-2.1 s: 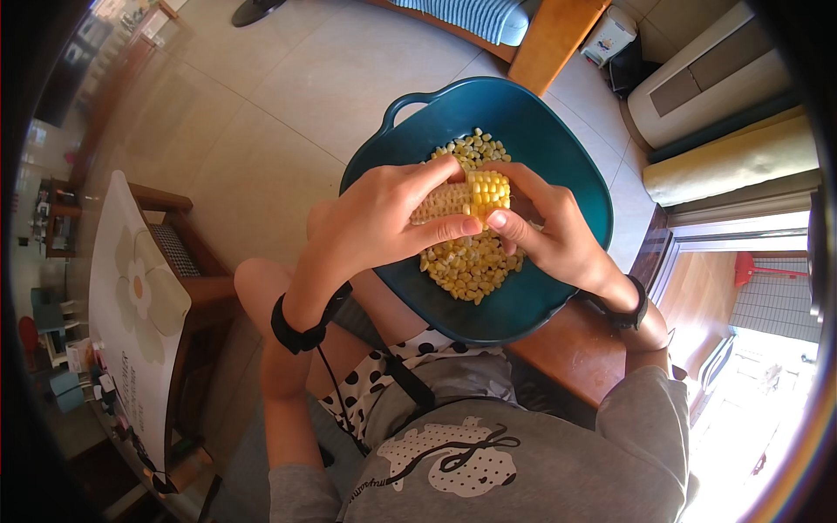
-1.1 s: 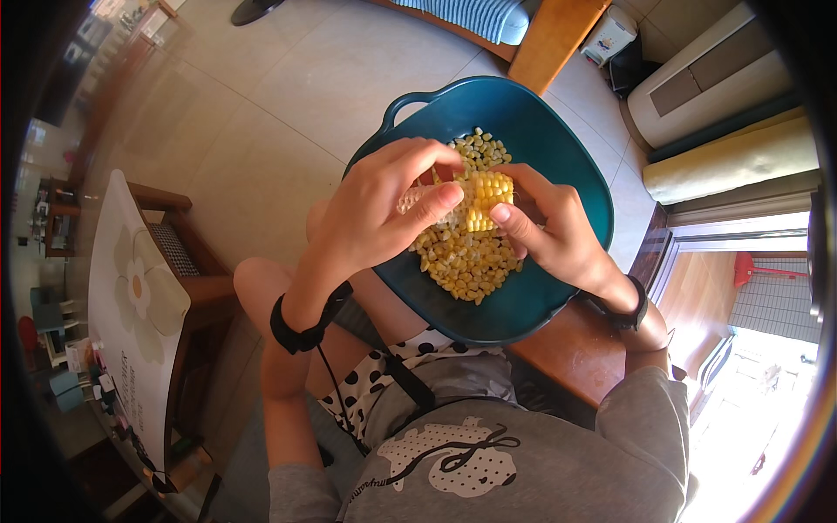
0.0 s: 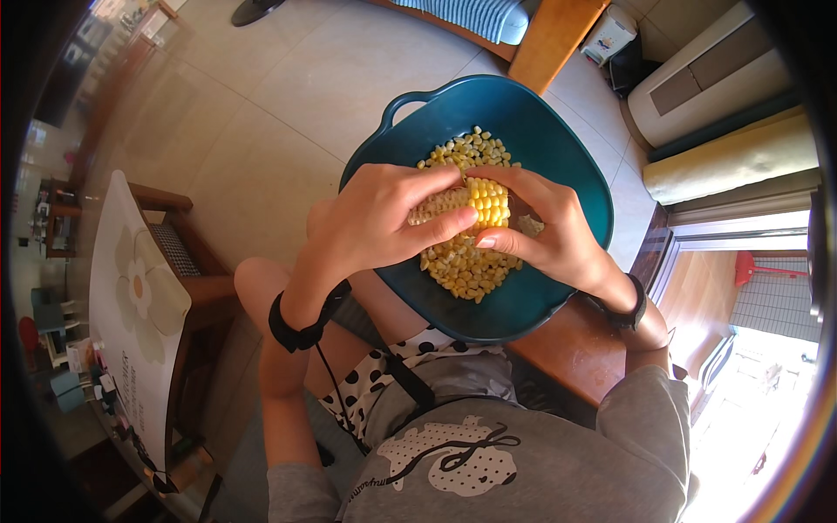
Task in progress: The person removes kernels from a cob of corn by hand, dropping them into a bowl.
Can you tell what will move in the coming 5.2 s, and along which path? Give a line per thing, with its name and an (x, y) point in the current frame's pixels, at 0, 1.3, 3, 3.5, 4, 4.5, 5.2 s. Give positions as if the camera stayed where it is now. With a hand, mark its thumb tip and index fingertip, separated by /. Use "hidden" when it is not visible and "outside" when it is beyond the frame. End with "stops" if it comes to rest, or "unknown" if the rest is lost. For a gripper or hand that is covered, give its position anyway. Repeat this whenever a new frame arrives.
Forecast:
left hand: (466, 214)/(451, 186) (438, 148)/(436, 140) (486, 229)/(460, 176) (467, 229)/(452, 195) (457, 193)/(450, 196) (446, 158)/(444, 148) (466, 214)/(444, 210)
right hand: (478, 251)/(477, 172) (482, 220)/(487, 171) (490, 203)/(489, 178) (473, 257)/(477, 180) (472, 256)/(478, 181) (476, 244)/(487, 175) (477, 254)/(481, 194)

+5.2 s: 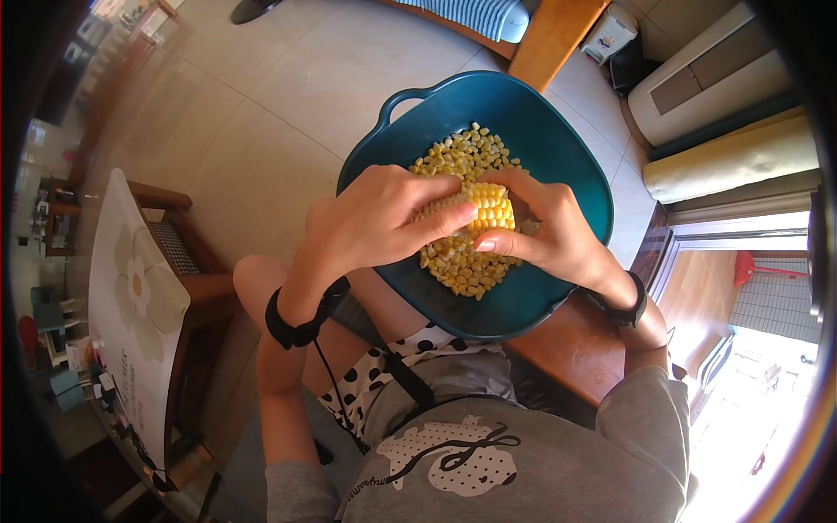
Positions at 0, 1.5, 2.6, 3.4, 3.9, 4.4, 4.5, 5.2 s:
partly shelled corn cob: (464, 207) (462, 204) (468, 204) (512, 228) (482, 194) (481, 197) (481, 198) (486, 203)
left hand: (465, 212)/(444, 208) (442, 170)/(447, 175) (455, 199)/(455, 204) (486, 254)/(507, 177) (459, 224)/(471, 154) (457, 228)/(467, 153) (456, 228)/(466, 154) (452, 228)/(472, 174)
right hand: (477, 252)/(481, 192) (479, 230)/(485, 182) (478, 248)/(487, 168) (520, 216)/(497, 162) (472, 208)/(477, 197) (478, 219)/(476, 205) (477, 224)/(476, 209) (467, 229)/(483, 198)

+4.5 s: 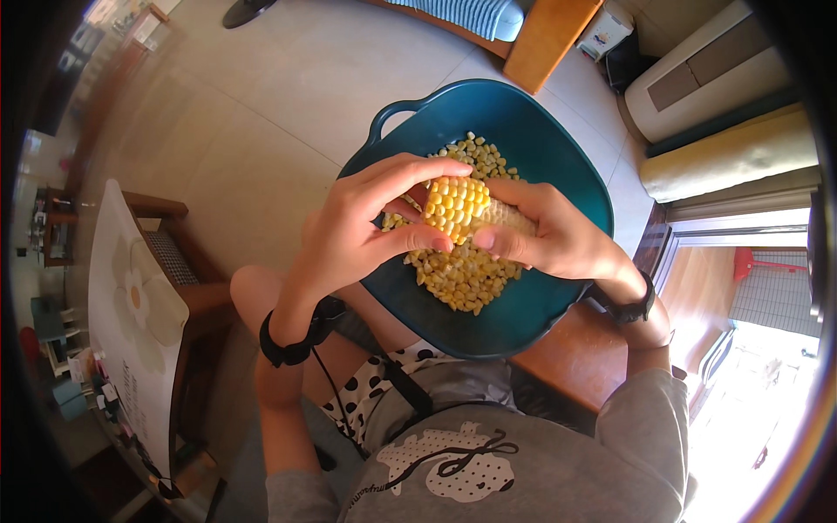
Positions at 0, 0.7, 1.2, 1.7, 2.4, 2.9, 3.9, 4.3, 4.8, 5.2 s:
left hand: (453, 246)/(462, 167) (449, 244)/(469, 189) (449, 242)/(467, 180) (446, 248)/(463, 186) (457, 242)/(465, 167) (455, 266)/(473, 180) (454, 257)/(465, 172) (461, 266)/(474, 180) (460, 260)/(469, 175) (455, 264)/(474, 191)
right hand: (475, 241)/(473, 222) (465, 246)/(481, 211) (474, 249)/(478, 208) (469, 270)/(474, 203) (475, 244)/(476, 199) (475, 264)/(473, 203) (473, 272)/(473, 200) (471, 256)/(478, 209) (474, 256)/(471, 204) (472, 259)/(477, 210)

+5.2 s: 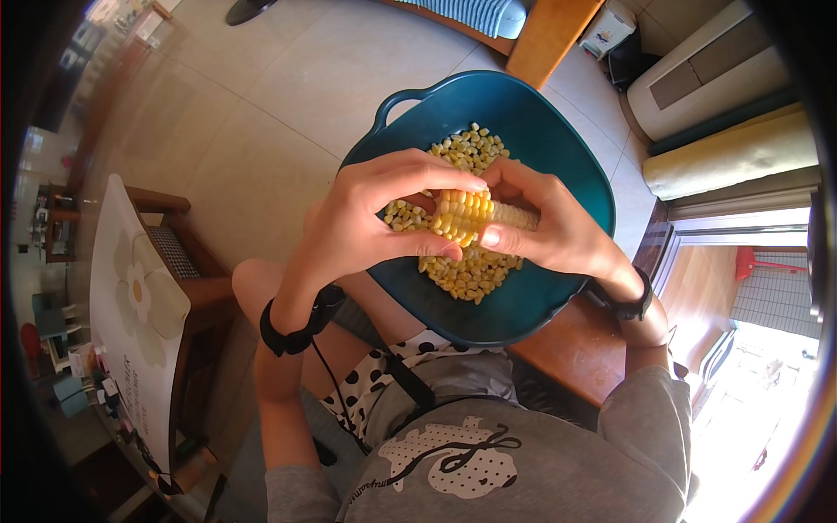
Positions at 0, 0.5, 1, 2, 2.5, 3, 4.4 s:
partly shelled corn cob: (485, 217) (483, 216) (483, 216) (483, 218) (483, 220) (483, 209) (478, 185)
left hand: (456, 253)/(475, 180) (455, 252)/(472, 179) (455, 249)/(471, 178) (452, 245)/(473, 187) (451, 242)/(476, 187) (455, 225)/(470, 167) (507, 212)/(470, 169)
right hand: (473, 247)/(478, 200) (478, 241)/(481, 202) (473, 263)/(479, 196) (482, 241)/(479, 195) (487, 209)/(485, 204) (477, 250)/(477, 193) (527, 177)/(489, 169)

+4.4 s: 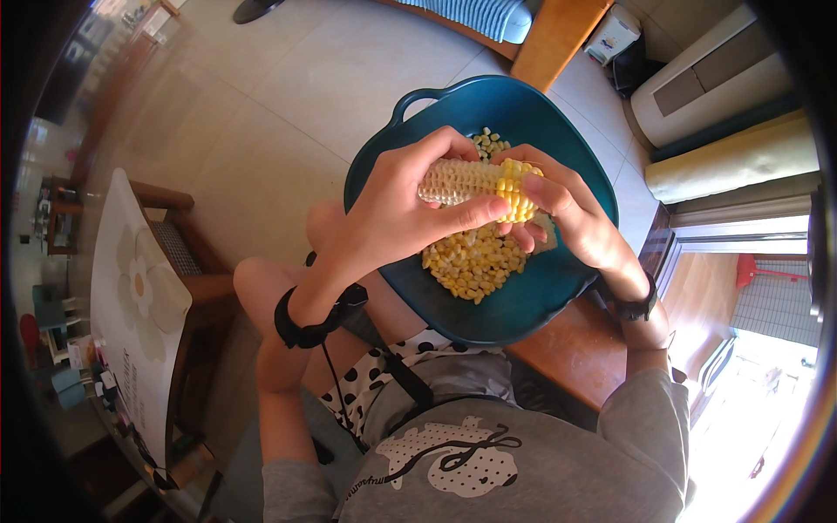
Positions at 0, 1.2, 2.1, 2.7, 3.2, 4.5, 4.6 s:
left hand: (506, 212)/(471, 170) (497, 199)/(475, 175) (514, 231)/(478, 190) (491, 191)/(480, 188) (507, 192)/(471, 155) (501, 201)/(477, 157) (499, 198)/(475, 155)
right hand: (526, 178)/(490, 170) (524, 164)/(497, 181) (536, 154)/(496, 180) (536, 149)/(505, 182) (527, 167)/(483, 155) (533, 150)/(488, 157) (533, 151)/(487, 158)

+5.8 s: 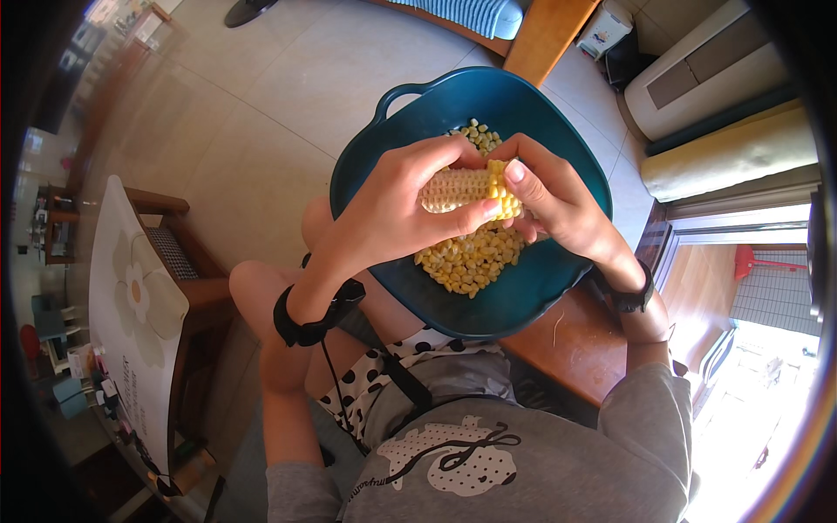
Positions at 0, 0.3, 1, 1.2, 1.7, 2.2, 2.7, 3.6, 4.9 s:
left hand: (493, 207)/(479, 176) (482, 198)/(472, 173) (494, 237)/(481, 177) (499, 236)/(483, 173) (478, 180)/(471, 175) (475, 167)/(461, 172) (493, 206)/(474, 182) (469, 172)/(464, 183) (491, 234)/(464, 152)
right hand: (509, 160)/(491, 177) (509, 158)/(492, 178) (513, 149)/(496, 177) (516, 146)/(499, 180) (508, 162)/(485, 174) (506, 159)/(486, 175) (501, 170)/(491, 191) (492, 185)/(496, 195) (500, 225)/(493, 139)

